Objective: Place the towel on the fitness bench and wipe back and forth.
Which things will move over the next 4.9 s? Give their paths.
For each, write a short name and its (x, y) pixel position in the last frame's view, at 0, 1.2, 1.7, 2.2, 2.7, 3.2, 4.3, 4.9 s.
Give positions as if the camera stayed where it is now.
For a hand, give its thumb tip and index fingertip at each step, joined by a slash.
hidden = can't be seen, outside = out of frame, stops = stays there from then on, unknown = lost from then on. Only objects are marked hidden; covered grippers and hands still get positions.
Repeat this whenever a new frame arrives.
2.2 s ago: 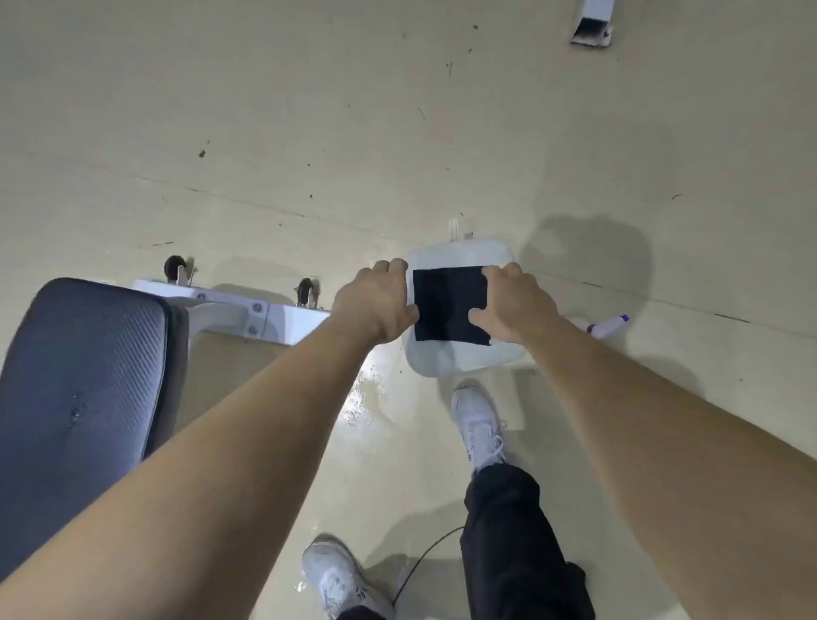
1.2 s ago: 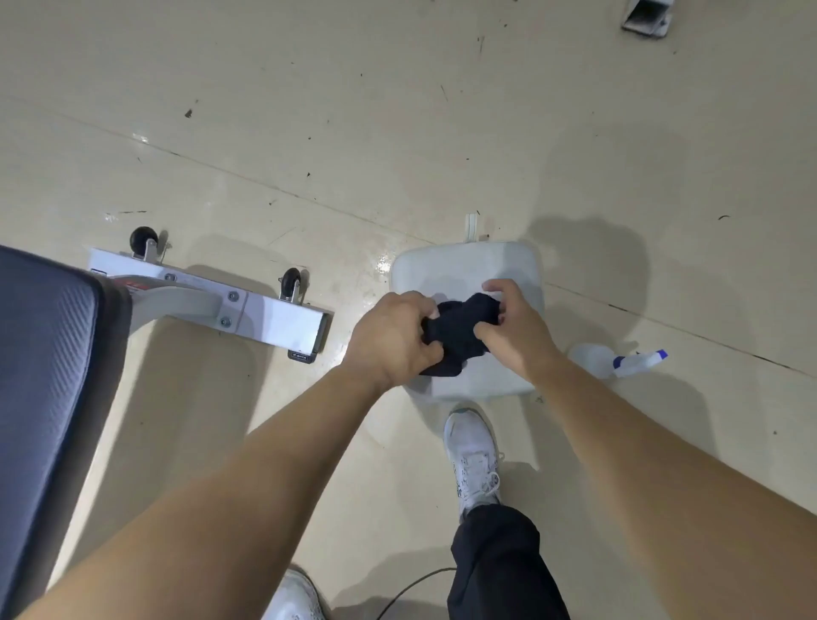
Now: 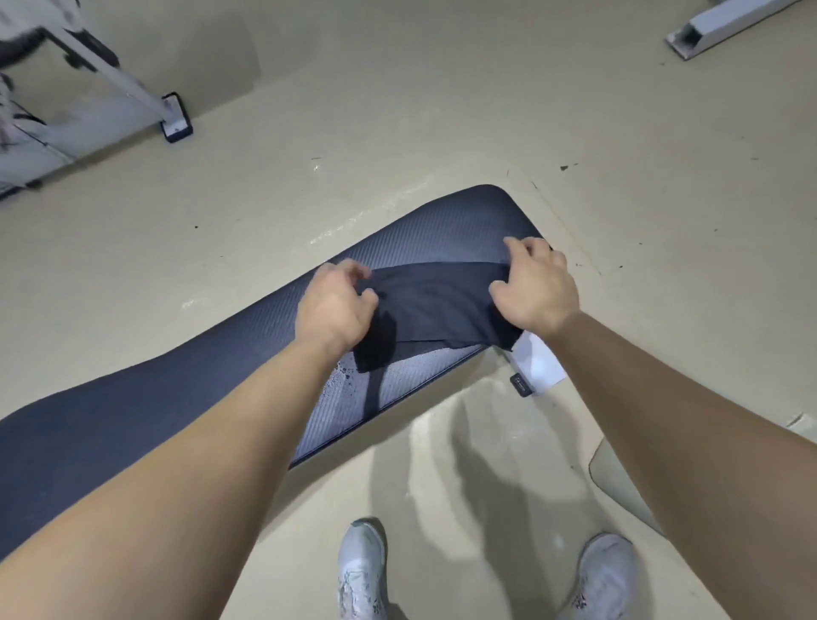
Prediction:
black towel: (434, 307) (474, 237) (388, 308) (245, 397) (341, 377) (470, 258) (227, 396) (425, 291)
left hand: (369, 291)/(367, 272) (470, 252)/(466, 218) (372, 328)/(364, 292) (229, 428)/(212, 393) (341, 392)/(307, 371) (470, 270)/(451, 238) (216, 406)/(181, 385) (412, 302)/(376, 278)
right hand: (503, 282)/(509, 241) (479, 248)/(486, 211) (386, 322)/(391, 284) (240, 421)/(236, 379) (357, 392)/(341, 360) (494, 261)/(496, 229) (235, 405)/(226, 368) (444, 292)/(439, 253)

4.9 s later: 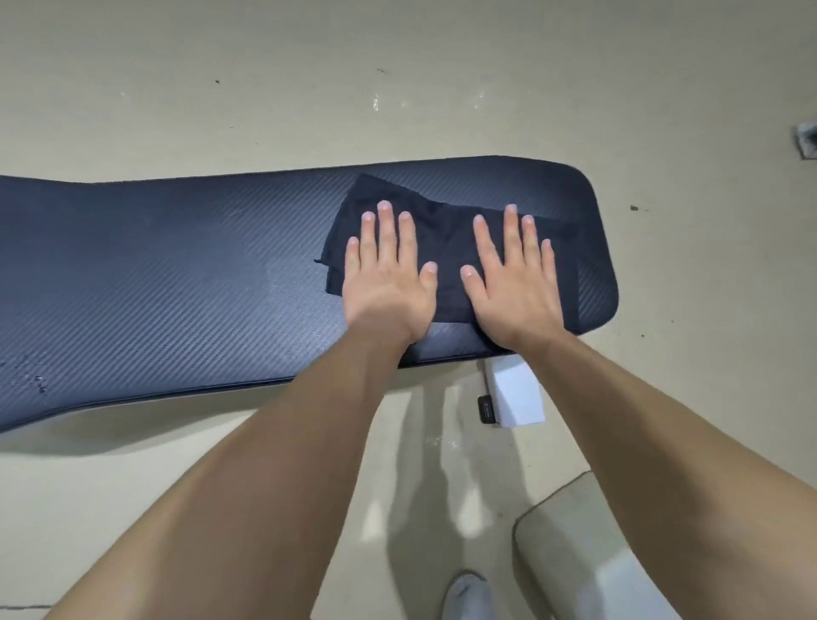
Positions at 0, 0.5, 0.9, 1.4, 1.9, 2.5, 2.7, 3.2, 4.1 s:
black towel: (449, 256) (412, 304) (162, 323) outside outside outside outside (45, 368) outside
left hand: (428, 261)/(398, 213) (389, 332)/(373, 279) (134, 340)/(113, 289) outside outside outside outside (50, 397)/outside outside
right hand: (471, 268)/(486, 220) (433, 329)/(448, 281) (175, 332)/(185, 274) outside outside outside outside (55, 369)/(15, 331) outside

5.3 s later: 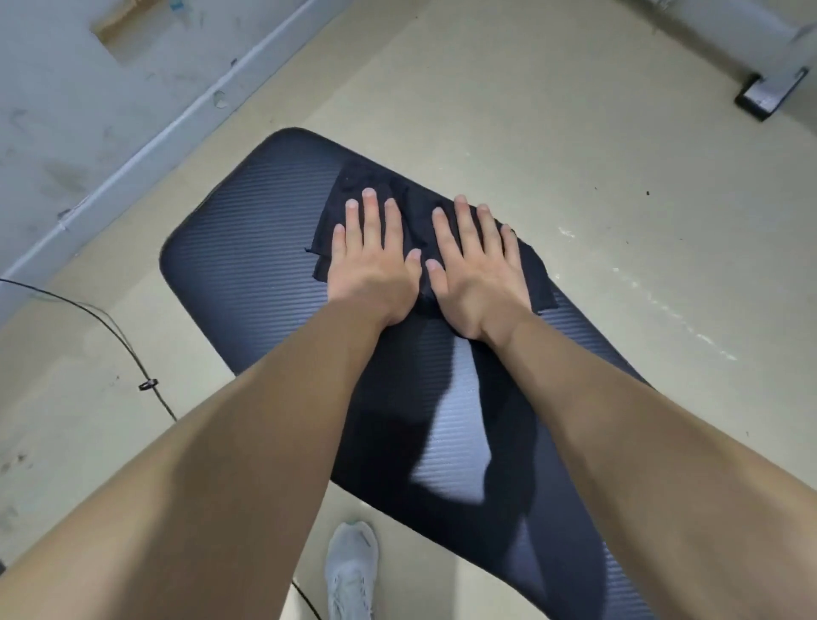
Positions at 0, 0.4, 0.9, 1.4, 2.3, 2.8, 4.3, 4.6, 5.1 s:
black towel: (424, 243) (588, 342) (477, 276) (278, 291) outside outside (639, 566) outside outside
left hand: (412, 248)/(382, 199) (579, 335)/(571, 280) (466, 274)/(471, 223) (258, 290)/(242, 240) outside/(623, 569) outside (614, 549)/(590, 482) outside outside
right hand: (435, 260)/(444, 211) (595, 366)/(613, 318) (478, 291)/(507, 247) (279, 305)/(294, 255) outside outside (664, 612)/(695, 550) outside outside

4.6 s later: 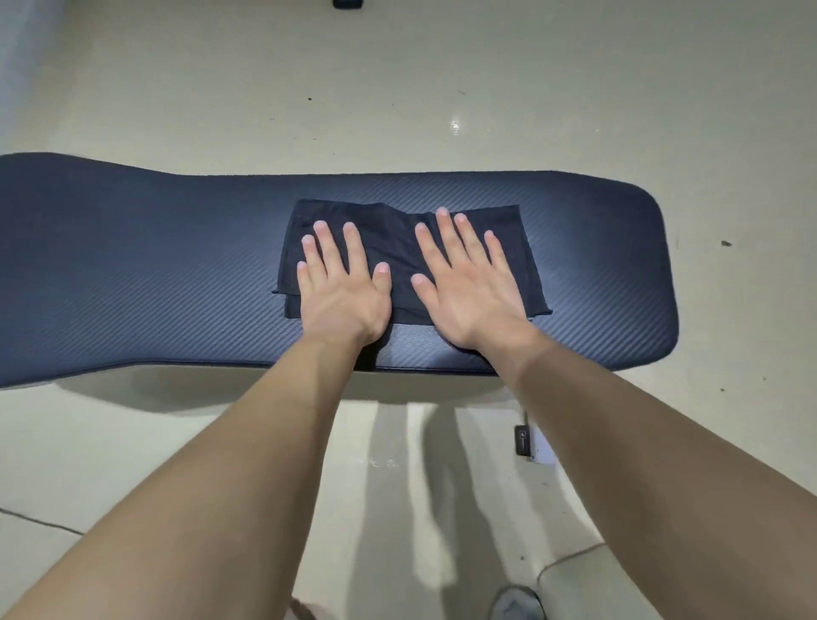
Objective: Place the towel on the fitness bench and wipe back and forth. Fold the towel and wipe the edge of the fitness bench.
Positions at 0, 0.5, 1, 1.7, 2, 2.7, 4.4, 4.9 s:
black towel: (403, 262) (511, 216) (531, 210) (651, 309) (661, 248) (663, 278) hidden (487, 321)
left hand: (379, 261)/(343, 223) (496, 214)/(477, 168) (511, 217)/(492, 174) (648, 315)/(670, 268) (656, 261)/(663, 215) (668, 285)/(678, 239) unknown
right hand: (419, 273)/(425, 223) (526, 224)/(538, 177) (541, 223)/(556, 176) (669, 309)/(649, 292) (670, 260)/(649, 273) (680, 291)/(652, 292) unknown

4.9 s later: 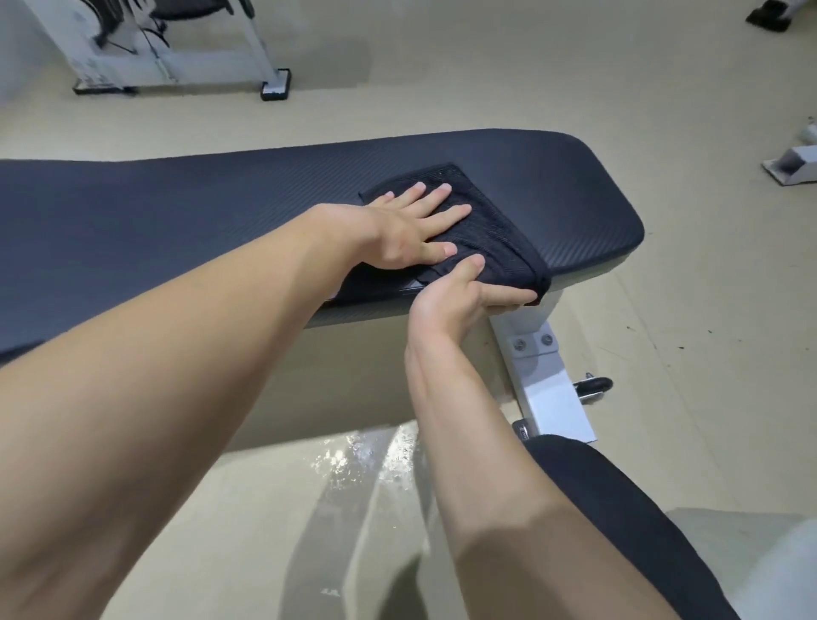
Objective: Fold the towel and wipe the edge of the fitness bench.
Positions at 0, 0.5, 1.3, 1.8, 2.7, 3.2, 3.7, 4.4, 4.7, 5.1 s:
black towel: (466, 240) (349, 260) (297, 270) (169, 291) (153, 293) outside outside outside outside outside
left hand: (452, 244)/(464, 202) (323, 271)/(345, 215) (302, 305)/(336, 276) (157, 330)/(188, 293) (137, 329)/(175, 291) unknown

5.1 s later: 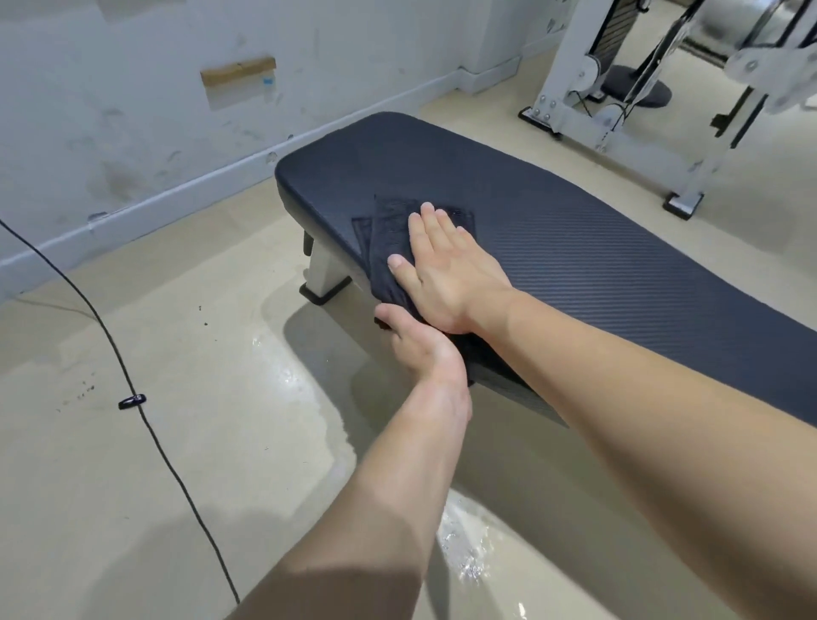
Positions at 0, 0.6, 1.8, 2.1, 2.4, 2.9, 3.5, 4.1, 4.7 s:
black towel: (408, 271) (376, 229) (285, 211) (296, 207) (314, 174) (307, 193) (331, 170) (352, 139) (416, 126)
left hand: (377, 298)/(405, 301) (313, 234)/(346, 242) (263, 168)/(272, 207) (241, 171)/(242, 168) (295, 126)/(312, 146) (277, 160)/(295, 163) (315, 137)/(319, 156) (337, 118)/(345, 131) (454, 130)/(460, 147)
right hand: (399, 255)/(420, 212) (358, 208)/(387, 175) (261, 163)/(285, 180) (269, 163)/(293, 178) (311, 129)/(330, 152) (283, 146)/(304, 165) (326, 126)/(345, 146) (358, 120)/(364, 129) (478, 141)/(474, 163)

